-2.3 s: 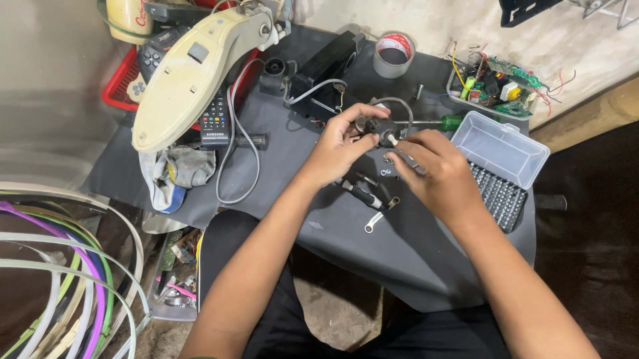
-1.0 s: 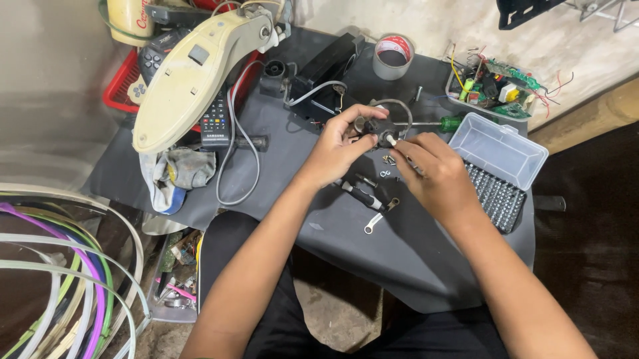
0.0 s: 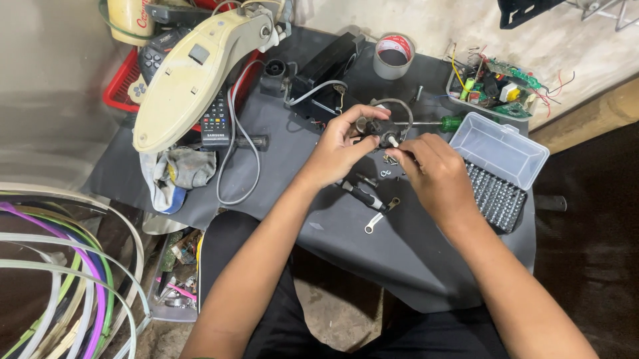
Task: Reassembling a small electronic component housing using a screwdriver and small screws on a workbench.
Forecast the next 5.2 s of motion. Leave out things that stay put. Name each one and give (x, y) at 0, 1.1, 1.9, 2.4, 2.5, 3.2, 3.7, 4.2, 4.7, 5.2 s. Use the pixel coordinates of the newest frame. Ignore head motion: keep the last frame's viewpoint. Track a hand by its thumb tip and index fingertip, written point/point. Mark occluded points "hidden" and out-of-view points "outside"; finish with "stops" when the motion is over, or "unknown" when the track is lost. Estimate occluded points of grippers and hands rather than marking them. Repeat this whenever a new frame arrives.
dark gear housing with white shaft: (382, 132) (377, 129) (346, 119) (339, 114) (341, 113) (343, 116) (341, 112) (344, 113) (345, 115) (351, 144)
black and grey precision screwdriver: (356, 192) (356, 192) (351, 188) (407, 145) (410, 141) (404, 144) (401, 144) (401, 144) (404, 146) (417, 137)
left hand: (376, 138)/(386, 117) (373, 135)/(383, 114) (342, 127)/(348, 103) (335, 121)/(352, 100) (335, 122)/(353, 98) (340, 127)/(358, 98) (342, 122)/(355, 94) (341, 123)/(355, 93) (340, 124)/(356, 96) (356, 151)/(369, 135)
right hand: (395, 149)/(401, 150) (395, 145)/(393, 143) (351, 193)/(353, 189) (423, 155)/(415, 152) (424, 152)/(421, 145) (412, 149)/(412, 140) (405, 149)/(406, 139) (408, 152)/(406, 141) (409, 152)/(410, 143) (422, 144)/(418, 134)

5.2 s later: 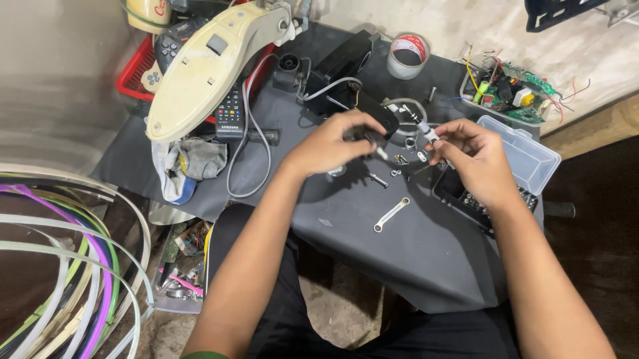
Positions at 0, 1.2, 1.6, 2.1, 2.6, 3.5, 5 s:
dark gear housing with white shaft: (367, 142) (358, 158) stops
black and grey precision screwdriver: (432, 138) (422, 147) (421, 148) (422, 146) (422, 143) (419, 146) (414, 151)
left hand: (372, 149)/(385, 134) (351, 177)/(370, 147) (381, 151)/(382, 119) (382, 124)/(390, 115) (385, 115)/(387, 103) (384, 114)/(382, 102) (379, 115)/(380, 110)
right hand: (436, 144)/(432, 135) (430, 156)/(426, 146) (427, 158)/(423, 147) (428, 155)/(423, 145) (424, 151)/(421, 139) (416, 148)/(420, 139) (411, 149)/(413, 153)

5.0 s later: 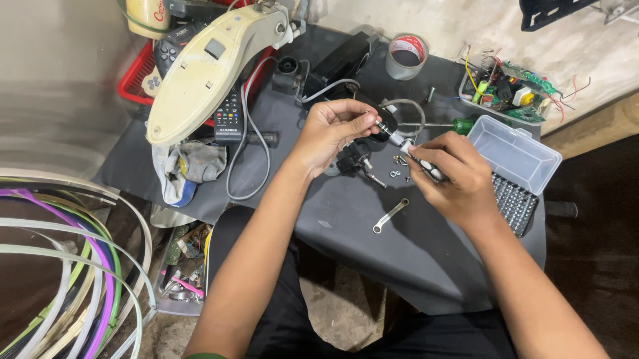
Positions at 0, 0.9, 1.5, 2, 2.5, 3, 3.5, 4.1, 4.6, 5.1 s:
dark gear housing with white shaft: (354, 159) (356, 156) (357, 157) (345, 114) (350, 115) (351, 115) (352, 116) (356, 119) (352, 118) (355, 137)
black and grey precision screwdriver: (410, 152) (430, 130) (429, 131) (426, 136) (417, 142) (416, 142) (416, 142) (410, 146) (416, 142) (416, 144)
small screw: (376, 123) (393, 92) (392, 96) hidden hidden hidden hidden hidden hidden hidden
left hand: (375, 117)/(376, 111) (351, 175)/(362, 140) (357, 169)/(359, 151) (355, 127)/(350, 104) (361, 129)/(353, 104) (361, 129)/(353, 104) (363, 128)/(355, 101) (365, 130)/(359, 105) (364, 128)/(361, 88) (387, 141)/(385, 130)
right hand: (408, 150)/(410, 154) (429, 137)/(439, 126) (428, 139)/(436, 129) (428, 143)/(433, 137) (422, 150)/(423, 141) (422, 148)/(423, 141) (419, 148)/(423, 141) (416, 153)/(416, 146) (422, 151)/(422, 143) (421, 149)/(422, 142)

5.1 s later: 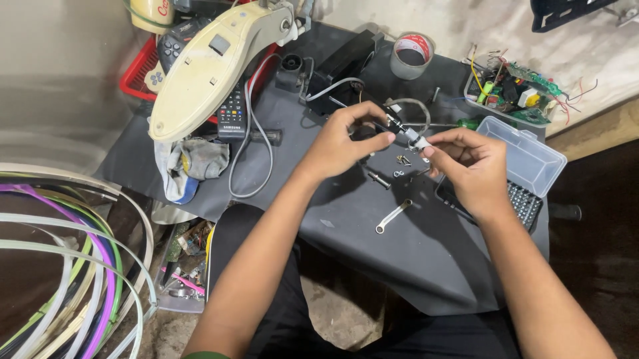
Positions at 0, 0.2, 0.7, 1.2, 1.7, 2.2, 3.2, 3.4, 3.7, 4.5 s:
dark gear housing with white shaft: (361, 137) (362, 140) (359, 135) (372, 152) (375, 145) (378, 144) (384, 142) (384, 143) (386, 144) (389, 145)
black and grey precision screwdriver: (421, 144) (420, 144) (435, 134) (434, 147) (447, 144) (431, 155) (421, 162) (419, 162) (416, 163) (425, 159)
left hand: (393, 140)/(390, 130) (390, 131)/(394, 127) (382, 121)/(386, 131) (399, 154)/(402, 160) (401, 131)/(403, 145) (406, 131)/(406, 140) (413, 133)/(408, 131) (413, 134)/(407, 132) (418, 138)/(411, 134) (413, 139)/(410, 133)
right hand: (427, 150)/(427, 143) (424, 150)/(425, 142) (433, 144)/(429, 121) (404, 153)/(403, 144) (410, 150)/(416, 144) (405, 154)/(410, 149) (408, 152)/(410, 148) (406, 153)/(409, 149) (412, 154)/(412, 148) (417, 149)/(417, 149)

